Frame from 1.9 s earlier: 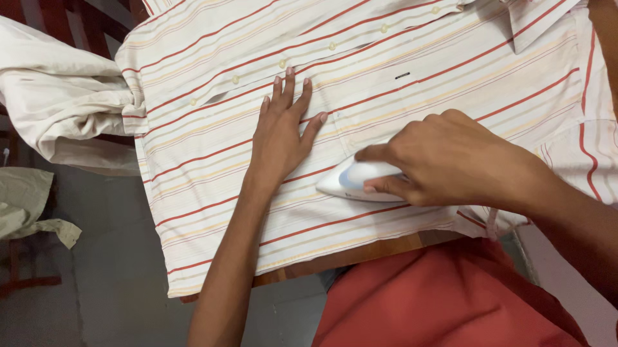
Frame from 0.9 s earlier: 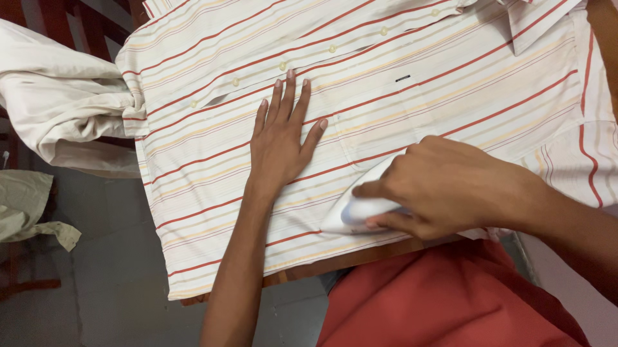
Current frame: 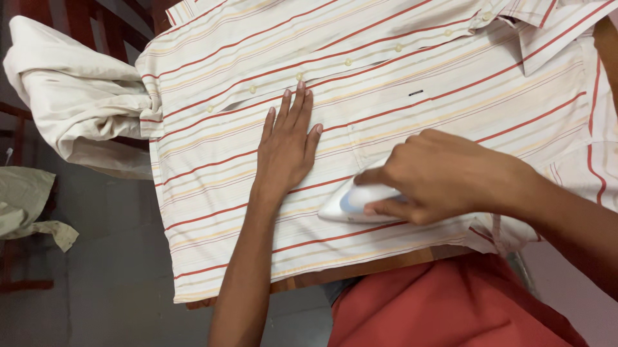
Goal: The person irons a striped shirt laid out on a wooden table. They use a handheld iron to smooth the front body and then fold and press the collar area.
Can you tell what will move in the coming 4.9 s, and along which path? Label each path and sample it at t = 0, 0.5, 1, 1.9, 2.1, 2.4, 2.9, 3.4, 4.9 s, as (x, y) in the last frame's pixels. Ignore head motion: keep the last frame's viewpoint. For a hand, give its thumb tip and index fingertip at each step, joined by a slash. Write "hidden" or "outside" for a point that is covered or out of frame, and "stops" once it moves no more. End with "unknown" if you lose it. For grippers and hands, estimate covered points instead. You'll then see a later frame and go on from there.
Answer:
white and blue clothes iron: (380, 200) (377, 155) (381, 138) (387, 116) (386, 112) (383, 112) (382, 109) (381, 111) (388, 140)
left hand: (319, 126)/(308, 90) (312, 125)/(306, 91) stops
right hand: (372, 212)/(357, 182) (367, 159)/(362, 130) (359, 134)/(361, 108) (359, 97)/(380, 87) (356, 93)/(375, 78) (353, 92)/(375, 79) (353, 87)/(376, 77) (351, 89)/(374, 77) (365, 140)/(364, 112)

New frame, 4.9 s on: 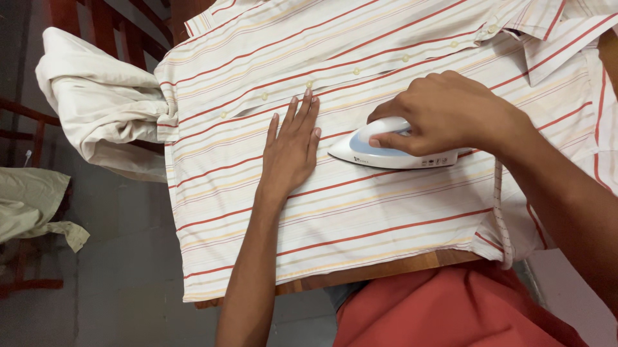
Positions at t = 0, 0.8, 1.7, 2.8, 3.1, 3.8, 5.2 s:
white and blue clothes iron: (396, 146) (393, 156) (396, 144) (408, 172) (405, 183) (410, 201) (446, 141)
left hand: (317, 129)/(317, 98) (330, 132)/(315, 96) (331, 132)/(316, 95) (342, 135)/(313, 93) stops
right hand: (374, 145)/(374, 119) (370, 159)/(370, 129) (374, 144)/(375, 116) (392, 170)/(387, 142) (399, 187)/(392, 160) (407, 216)/(391, 187) (421, 112)/(444, 103)

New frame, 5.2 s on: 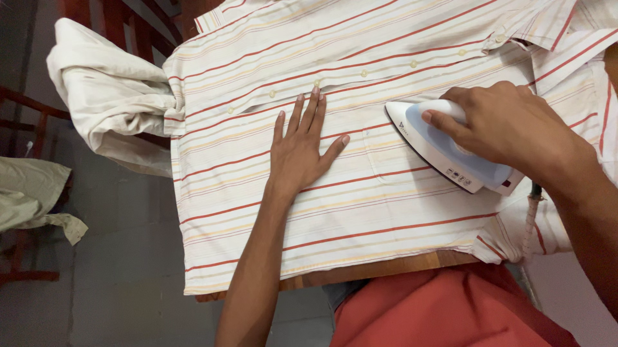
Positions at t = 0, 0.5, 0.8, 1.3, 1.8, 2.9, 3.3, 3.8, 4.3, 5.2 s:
white and blue clothes iron: (452, 145) (451, 145) (453, 149) (432, 136) (434, 129) (502, 114) (522, 110) (536, 102) (542, 97) (544, 97)
left hand: (348, 139)/(322, 95) (345, 137)/(321, 94) (343, 140)/(320, 97) (367, 110)/(366, 87) (382, 121)/(370, 85) stops
right hand: (428, 115)/(451, 107) (429, 122)/(456, 117) (426, 128)/(465, 132) (406, 106)/(441, 112) (414, 97)/(445, 103) (493, 78)/(526, 94) (515, 73)/(551, 99) (534, 59)/(573, 76) (538, 51)/(569, 59) (540, 55)/(574, 70)

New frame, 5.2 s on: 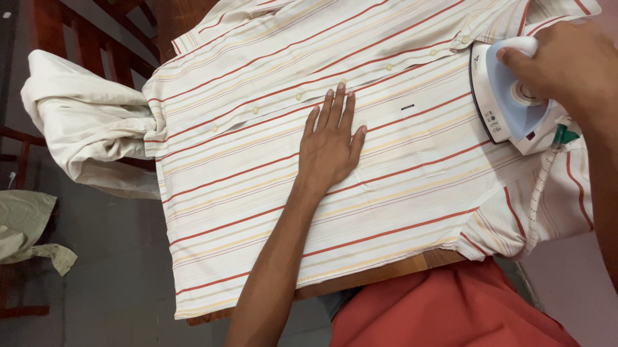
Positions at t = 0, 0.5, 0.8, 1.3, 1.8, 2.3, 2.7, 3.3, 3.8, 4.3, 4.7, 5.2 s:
white and blue clothes iron: (513, 96) (518, 106) (520, 101) (516, 103) (472, 129) (448, 140) (452, 150) (458, 138) (473, 133) (473, 129) (473, 124) (457, 137)
right hand: (506, 57)/(538, 70) (497, 73)/(526, 74) (509, 60)/(538, 66) (506, 66)/(540, 82) (458, 98)/(482, 100) (427, 113)/(451, 112) (424, 134)/(436, 112) (441, 115)/(463, 110) (452, 105)/(484, 109) (454, 102)/(484, 103) (450, 103)/(472, 100) (436, 105)/(465, 109)

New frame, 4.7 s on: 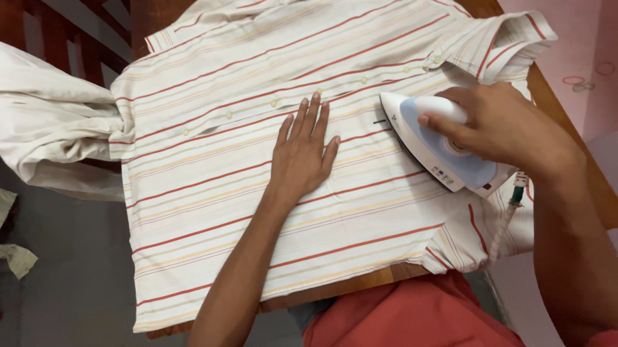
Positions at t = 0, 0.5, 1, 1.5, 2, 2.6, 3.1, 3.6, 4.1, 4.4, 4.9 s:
white and blue clothes iron: (444, 143) (430, 154) (448, 148) (461, 144) (476, 136) (489, 130) (494, 126) (495, 127) (486, 131) (472, 137) (379, 198)
left hand: (336, 139)/(324, 103) (337, 137)/(324, 101) (338, 137)/(325, 102) (338, 137)/(326, 102) (339, 136)/(326, 101) (340, 136)/(327, 101) (340, 136)/(327, 101) (341, 136)/(327, 101) (341, 136)/(328, 101) (338, 135)/(327, 100) (306, 139)/(325, 114)
right hand: (423, 122)/(445, 119) (410, 122)/(439, 126) (427, 115)/(456, 121) (447, 112)/(477, 119) (460, 98)/(488, 116) (483, 91)/(513, 120) (489, 87)/(515, 107) (489, 88)/(514, 107) (477, 101)/(503, 113) (461, 102)/(487, 125) (353, 170)/(383, 181)

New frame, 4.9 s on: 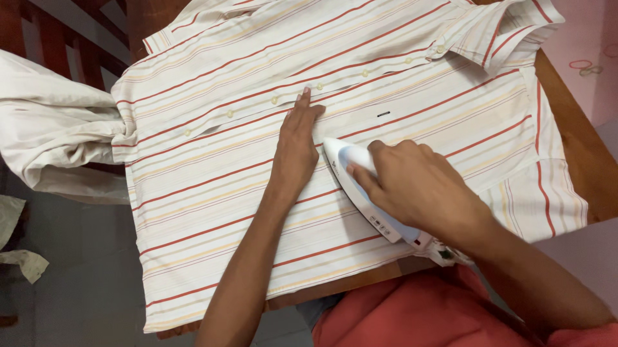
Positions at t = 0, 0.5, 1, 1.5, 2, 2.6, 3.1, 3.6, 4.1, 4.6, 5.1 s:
white and blue clothes iron: (377, 193) (368, 185) (372, 171) (385, 178) (396, 162) (425, 153) (436, 149) (439, 148) (449, 145) (462, 141) (465, 138)
left hand: (303, 136)/(321, 110) (304, 135)/(318, 106) (322, 128)/(317, 102) (322, 129)/(314, 100) (324, 128)/(315, 99) (362, 175)/(312, 100) (351, 147)/(320, 103) (385, 183)/(392, 141) (389, 191)/(403, 154) stops
right hand: (349, 166)/(381, 176) (345, 159)/(378, 172) (347, 142)/(379, 152) (363, 147)/(395, 157) (379, 131)/(408, 146) (410, 119)/(440, 135) (420, 115)/(451, 137) (424, 112)/(455, 130) (436, 113)/(467, 127) (449, 106)/(477, 124) (454, 99)/(485, 124)

